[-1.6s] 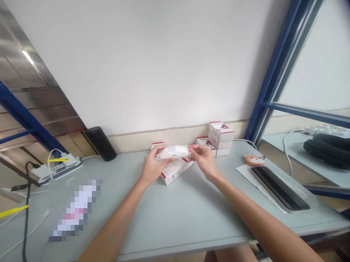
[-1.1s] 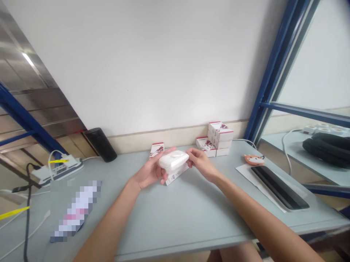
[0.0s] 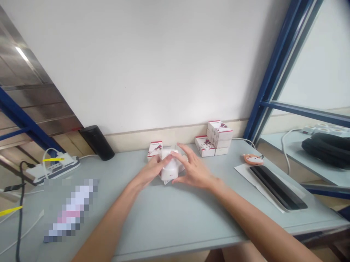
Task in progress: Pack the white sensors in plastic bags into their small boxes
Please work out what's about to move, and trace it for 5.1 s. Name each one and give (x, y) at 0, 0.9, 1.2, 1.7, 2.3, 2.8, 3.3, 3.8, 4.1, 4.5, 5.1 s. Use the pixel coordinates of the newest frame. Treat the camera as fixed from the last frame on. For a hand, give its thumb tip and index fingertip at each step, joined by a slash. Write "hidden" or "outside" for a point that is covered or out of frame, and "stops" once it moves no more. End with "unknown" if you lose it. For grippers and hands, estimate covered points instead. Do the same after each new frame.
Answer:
white sensor in plastic bag: (170, 167) (192, 147) (190, 147) (190, 150) (192, 150) (185, 144) (188, 144) (187, 147) (186, 143) (182, 141) (178, 142)
small red and white box: (166, 179) (175, 162) (176, 162) (176, 160) (175, 161) (172, 160) (176, 161) (171, 161) (170, 160) (168, 157) (169, 153)
left hand: (171, 155)/(174, 156) (179, 170)/(177, 154) (180, 169)/(176, 154) (179, 168)/(175, 154) (177, 168)/(176, 155) (175, 166)/(171, 155) (175, 167)/(173, 156) (172, 168)/(171, 157) (171, 168)/(170, 156) (170, 163)/(166, 153) (171, 162)/(166, 152)
right hand: (174, 180)/(171, 152) (186, 151)/(190, 146) (185, 151)/(190, 143) (190, 150)/(191, 147) (193, 146)/(192, 146) (186, 153)/(189, 152) (191, 150)/(198, 151) (192, 160)/(198, 158) (190, 159)/(194, 160) (187, 162)/(180, 150) (188, 155)/(189, 136)

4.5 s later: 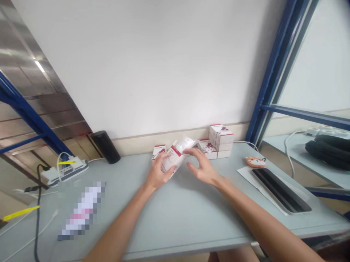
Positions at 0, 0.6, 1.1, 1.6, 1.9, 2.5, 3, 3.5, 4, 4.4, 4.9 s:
white sensor in plastic bag: (185, 145) (181, 145) (179, 156) (177, 158) (176, 159) hidden hidden hidden hidden hidden hidden
small red and white box: (171, 160) (172, 156) (178, 163) (177, 163) (176, 163) (177, 162) (175, 162) (176, 162) (179, 163) (179, 160) (181, 160)
small white mounting bracket: hidden hidden hidden hidden (205, 148) (176, 162) (175, 160) (177, 162) (179, 163) (181, 162) (184, 159)
left hand: (173, 166)/(170, 156) (174, 165)/(170, 155) (182, 172)/(170, 150) (180, 166)/(175, 153) (181, 167)/(168, 151) (182, 168)/(167, 157) (181, 165)/(162, 156) (182, 166)/(170, 160) (184, 169)/(172, 161) (180, 165)/(180, 159) (184, 166)/(181, 158)
right hand: (189, 165)/(183, 153) (191, 158)/(191, 139) (193, 170)/(181, 160) (206, 151)/(201, 151) (205, 146)/(200, 145) (183, 165)/(176, 162) (211, 154)/(207, 148) (189, 155)/(187, 155) (187, 160)/(185, 153) (184, 157)/(185, 151) (188, 153)/(189, 147)

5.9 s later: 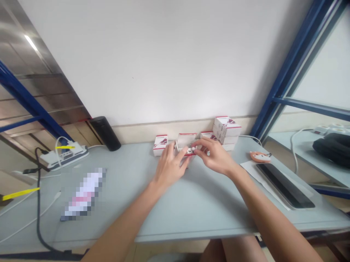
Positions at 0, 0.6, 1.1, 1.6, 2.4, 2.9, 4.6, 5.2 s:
small red and white box: (186, 149) (189, 153) (189, 162) (191, 163) (189, 162) (181, 145) (171, 139) (171, 139)
small red and white box: (209, 137) (209, 137) (209, 137) (209, 137) (209, 137) (209, 137) (189, 147) (193, 153)
left hand: (187, 157)/(188, 148) (191, 161)/(187, 149) (187, 156)/(184, 150) (190, 159)/(185, 146) (186, 155)/(183, 149) (167, 147)/(166, 141) (183, 144)/(171, 136) (195, 166)/(187, 148)
right hand: (196, 150)/(192, 150) (196, 150)/(197, 137) (196, 141)/(190, 138) (196, 152)/(192, 139) (193, 148)/(191, 150) (184, 159)/(187, 142) (195, 142)/(188, 142) (200, 133)/(194, 139)

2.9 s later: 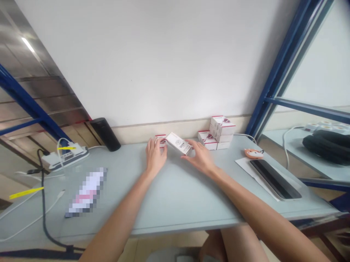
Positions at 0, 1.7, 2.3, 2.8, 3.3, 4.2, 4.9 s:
small red and white box: (179, 144) (169, 138) stops
small red and white box: (207, 140) (184, 146) (189, 152) (183, 151) (184, 151) (184, 149) (173, 147)
small white mounting bracket: hidden hidden hidden hidden hidden (191, 136) (191, 153)
left hand: (165, 146)/(164, 140) (181, 143)/(169, 136) (192, 164)/(184, 146) (185, 156)/(181, 149) (181, 153)/(171, 148) (182, 156)/(178, 148) (177, 153)/(178, 149)
right hand: (182, 157)/(184, 141) (192, 141)/(185, 141) (196, 132)/(191, 138) (183, 149)/(179, 145) (192, 142)/(186, 140) (194, 136)/(195, 137) (193, 142)/(189, 140)

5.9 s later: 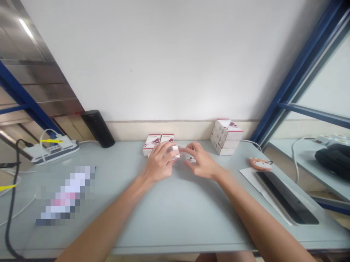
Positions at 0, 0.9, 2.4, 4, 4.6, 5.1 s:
small red and white box: (175, 151) (176, 154) (173, 153) (164, 174) stops
white sensor with antenna: hidden hidden (179, 150) (201, 142) (183, 146) (188, 146)
clear plastic bag: hidden hidden (185, 148) (201, 142) (186, 144) (193, 143)
left hand: (172, 156)/(178, 155) (174, 158)/(178, 156) (174, 156)/(174, 152) (162, 150)/(167, 148) (177, 146)/(181, 145) (172, 142)/(186, 145)
right hand: (185, 162)/(179, 152) (185, 159)/(182, 157) (196, 144)/(195, 146) (213, 133)/(215, 138) (196, 139)/(197, 144) (206, 132)/(210, 130)

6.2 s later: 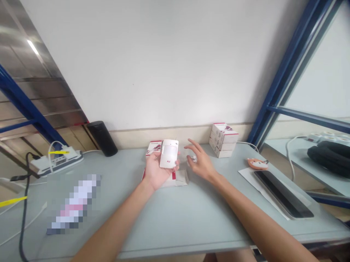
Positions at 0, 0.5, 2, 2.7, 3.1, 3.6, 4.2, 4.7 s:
white sensor with antenna: (169, 154) (183, 162) (184, 170) (182, 164) (178, 163) (165, 149) (171, 154) (175, 159)
clear plastic bag: hidden hidden hidden hidden hidden hidden (201, 135) (200, 143)
left hand: (165, 151)/(175, 145) (178, 156)/(190, 158) (178, 162)/(191, 166) (176, 159)/(187, 161) (172, 158)/(183, 158) (161, 149)/(172, 142) (165, 152)/(176, 147) (169, 154)/(180, 152)
right hand: (189, 156)/(185, 150) (205, 135)/(201, 142) (245, 125)/(243, 122) (210, 145)/(216, 130) (202, 151)/(203, 139) (191, 160)/(187, 157) (217, 137)/(217, 137) (212, 139)/(211, 140)

